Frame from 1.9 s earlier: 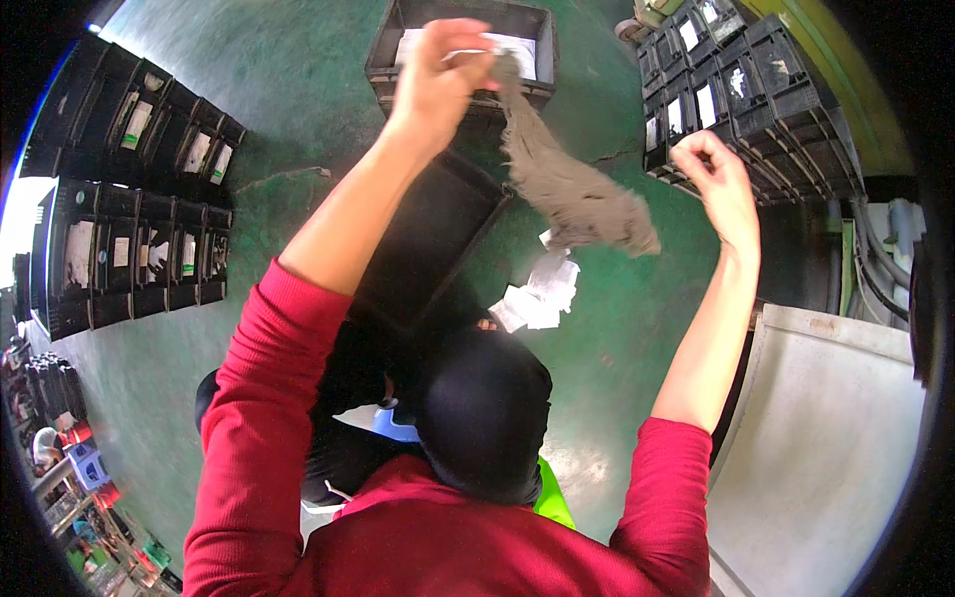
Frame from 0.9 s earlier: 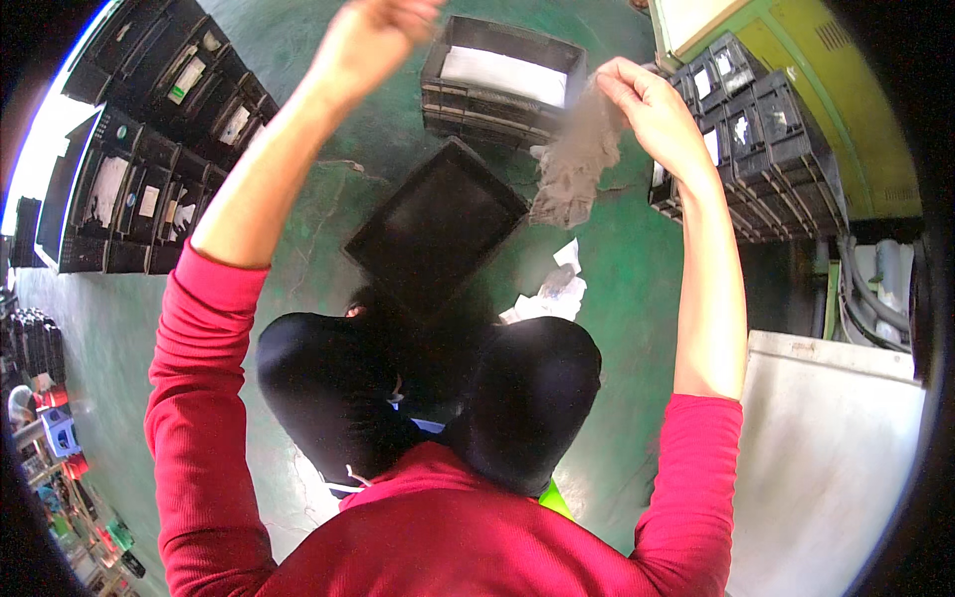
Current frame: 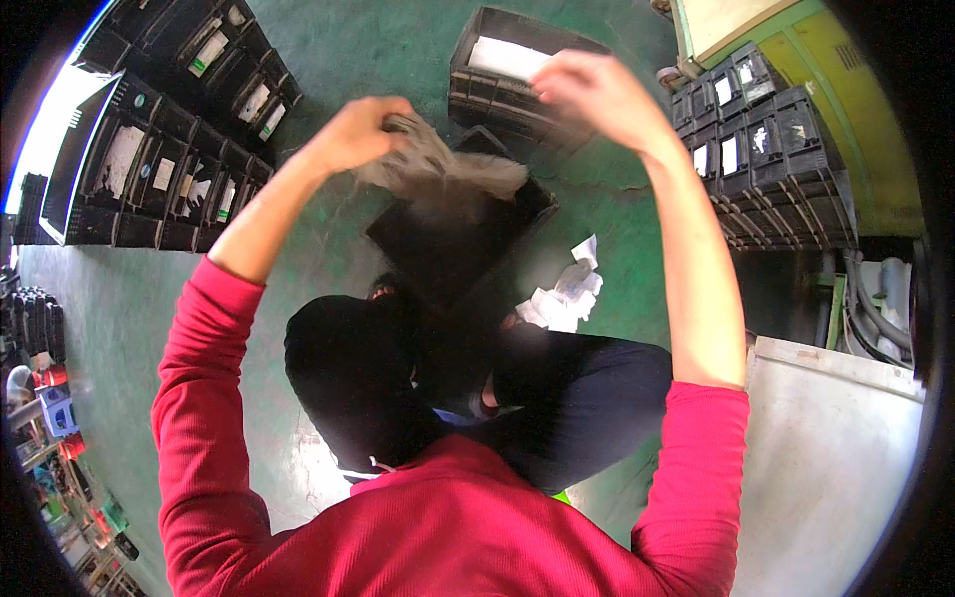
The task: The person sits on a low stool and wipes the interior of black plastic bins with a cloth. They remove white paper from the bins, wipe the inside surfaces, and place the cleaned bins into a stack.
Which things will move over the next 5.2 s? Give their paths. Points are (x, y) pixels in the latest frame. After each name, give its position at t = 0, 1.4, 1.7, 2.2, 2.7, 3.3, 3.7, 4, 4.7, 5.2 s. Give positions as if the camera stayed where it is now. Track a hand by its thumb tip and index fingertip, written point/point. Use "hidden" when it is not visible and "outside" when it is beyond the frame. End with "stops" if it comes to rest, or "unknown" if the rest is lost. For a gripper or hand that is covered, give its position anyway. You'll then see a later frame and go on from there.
gray cleaning cloth: (433, 167) (467, 202) (489, 207) (514, 191) (467, 205) (442, 193) (420, 260) (424, 212) (474, 227) (435, 249)
left hand: (409, 141)/(413, 121) (381, 239)/(355, 215) (391, 206)/(380, 165) (393, 201)/(379, 172) (396, 198)/(386, 169) (404, 184)/(390, 170) (401, 185)/(390, 169) (402, 184)/(389, 168) (404, 182)/(392, 163) (408, 180)/(396, 162)
right hand: (534, 98)/(529, 88) (496, 222)/(498, 200) (478, 213)/(487, 193) (506, 188)/(513, 185) (472, 209)/(469, 199) (418, 204)/(416, 192) (432, 263)/(425, 260) (429, 239)/(424, 227) (494, 243)/(482, 235) (437, 273)/(428, 272)

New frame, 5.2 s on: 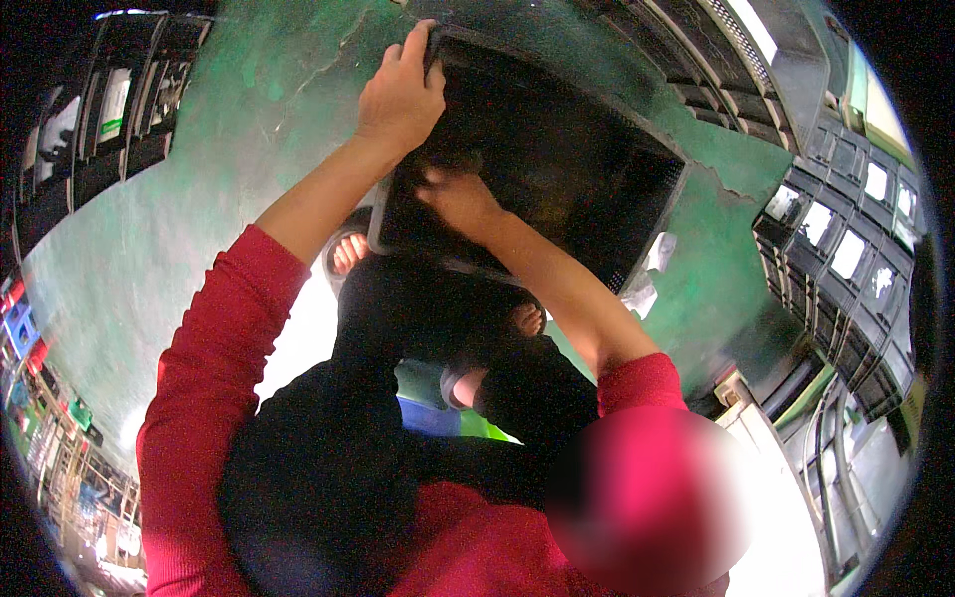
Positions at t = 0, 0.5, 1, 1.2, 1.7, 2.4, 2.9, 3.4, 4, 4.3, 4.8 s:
gray cleaning cloth: (452, 166) (491, 125) (607, 156) (589, 171) (424, 188) (416, 217) (577, 252) (578, 245) (574, 236) (473, 208) (504, 214)
black plastic bin: (530, 161) (535, 165) (531, 168) (533, 170) (537, 169) (535, 172) (537, 169) (538, 173) (538, 175) (541, 168) (525, 128)
left hand: (440, 63)/(426, 24) (445, 63)/(433, 21) (440, 59)/(428, 20) (439, 55)/(426, 16) (442, 60)/(425, 21) (443, 60)/(431, 20) (441, 64)/(427, 22) (438, 60)/(426, 16) (439, 59)/(425, 18) (447, 60)/(432, 18) outside
right hand: (445, 205)/(432, 196) (476, 153)/(469, 130) (608, 145)/(620, 143) (590, 178)/(610, 172) (448, 216)/(442, 203) (419, 225)/(422, 217) (567, 244)/(570, 238) (577, 245)/(577, 238) (579, 233)/(582, 231) (482, 212)/(488, 211) (506, 210)/(515, 214)

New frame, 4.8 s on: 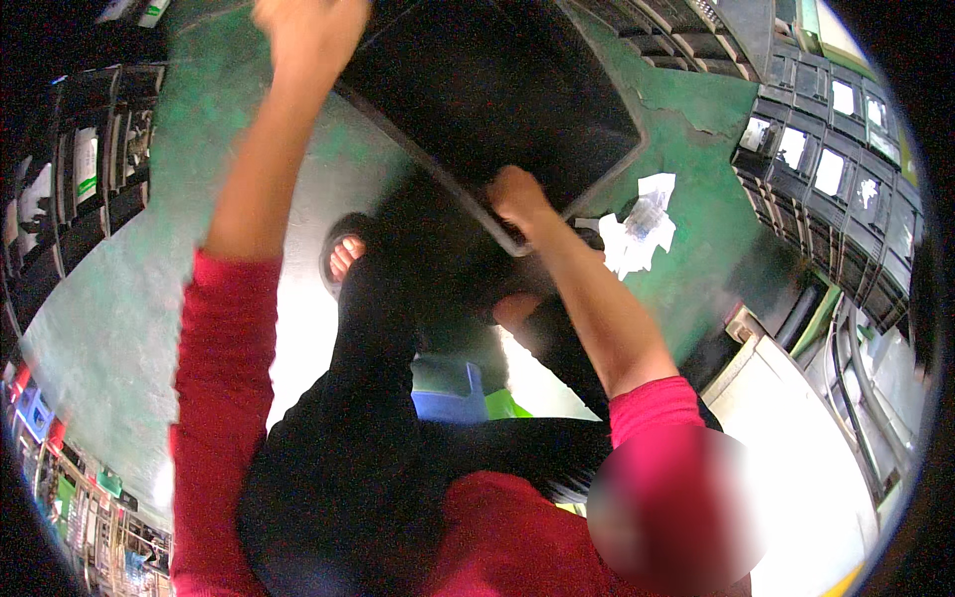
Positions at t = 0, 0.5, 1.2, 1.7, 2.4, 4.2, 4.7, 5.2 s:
gray cleaning cloth: (486, 194) (435, 232) (444, 221) (437, 161) (424, 237) (432, 239) (501, 218) (556, 152)
black plastic bin: (492, 104) (504, 141) (505, 141) (498, 140) (501, 139) (506, 179) (507, 173) (507, 171)
left hand: outside (415, 150)/(382, 105) (411, 148)/(379, 102) (407, 148)/(375, 108) (408, 148)/(375, 107) (382, 140)/(355, 122) stops
right hand: (488, 189)/(498, 192) (434, 229)/(441, 218) (471, 220)/(474, 218) (459, 180)/(457, 165) (462, 236)/(464, 232) (462, 228)/(463, 230) (512, 224)/(514, 223) (592, 137)/(581, 145)

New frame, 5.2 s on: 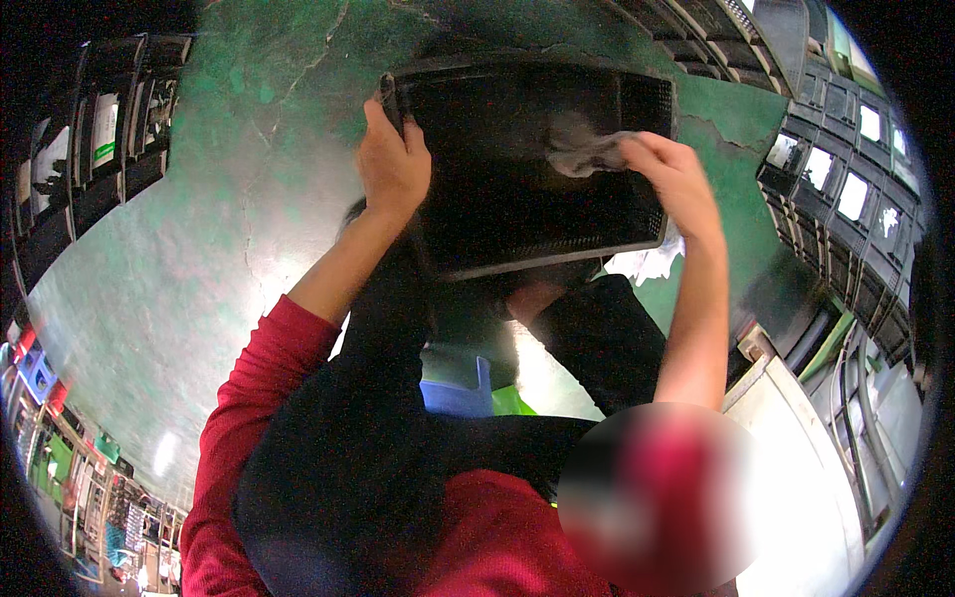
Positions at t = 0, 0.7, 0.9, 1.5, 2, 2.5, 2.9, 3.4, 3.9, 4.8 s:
gray cleaning cloth: (585, 149) (500, 124) (427, 111) (472, 131) (480, 169) (495, 169) (566, 169) (550, 189) (410, 129) (412, 190)
black plastic bin: (534, 164) (535, 162) (535, 165) (530, 164) (530, 162) (531, 163) (532, 162) (540, 151) (471, 110) (522, 139)
left hand: (409, 120)/(383, 97) (409, 123)/(385, 99) (408, 121)/(384, 98) (407, 120)/(385, 102) (408, 122)/(385, 99) (410, 119)/(383, 98) (408, 118)/(384, 99) (428, 90)/(399, 65) (405, 109)/(335, 78) (434, 82)/(422, 59)
right hand: (622, 137)/(610, 144) (428, 128)/(425, 105) (430, 130)/(419, 110) (460, 205)/(445, 188) (461, 250)/(459, 246) (469, 236)/(462, 232) (612, 236)/(619, 239) (595, 250)/(605, 223) (392, 224)/(407, 215) (425, 217)/(422, 213)

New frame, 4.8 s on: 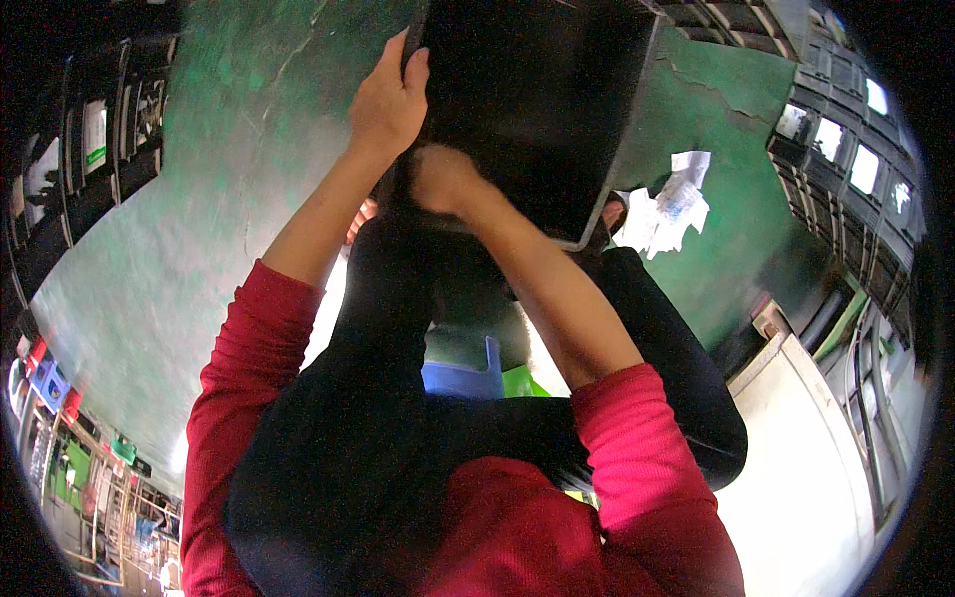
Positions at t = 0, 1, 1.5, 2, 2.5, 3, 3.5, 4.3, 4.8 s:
gray cleaning cloth: (409, 167) (453, 116) (530, 182) (436, 185) (541, 181) (579, 184) outside (414, 186) (487, 197)
black plastic bin: (519, 107) (511, 118) (510, 119) (511, 118) (514, 105) (524, 90) (518, 86) stops
left hand: (422, 54)/(409, 33) (419, 50)/(400, 30) (417, 49)/(400, 34) (422, 51)/(400, 31) (427, 53)/(409, 22) (426, 57)/(408, 26) (428, 58)/(412, 28) (426, 38)/(410, 14) (420, 33)/(407, 16)
right hand: (423, 194)/(421, 191) (428, 155)/(428, 149) (524, 201)/(514, 193) (455, 205)/(446, 190) (542, 190)/(535, 172) (596, 167)/(613, 159) outside (408, 232)/(399, 218) (429, 241)/(422, 226)

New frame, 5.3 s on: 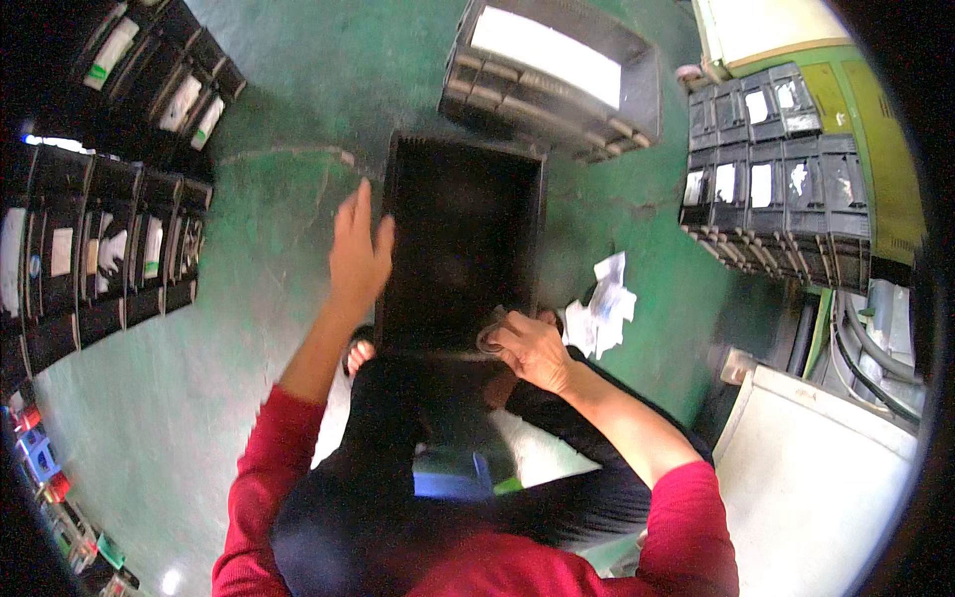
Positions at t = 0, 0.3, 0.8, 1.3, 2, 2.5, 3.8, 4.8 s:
gray cleaning cloth: (495, 333) (432, 280) (386, 287) (368, 277) (357, 289) (321, 299) (262, 341) hidden
white paper sheet: (548, 55) (548, 55) (548, 55) (535, 24) (532, 204) (452, 270) (429, 265) hidden
left hand: (394, 222)/(371, 184) (416, 254)/(442, 266) (353, 266)/(378, 277) (325, 261)/(354, 271) (301, 273)/(335, 277) (265, 289)/(295, 287) (207, 340)/(230, 332) (32, 320)/(23, 330)
right hand: (500, 350)/(495, 339) (551, 79)/(555, 76) (563, 63)/(564, 50) (545, 78)/(536, 63) (566, 207)/(537, 201) (455, 261)/(497, 231) (443, 355)/(434, 330) unknown

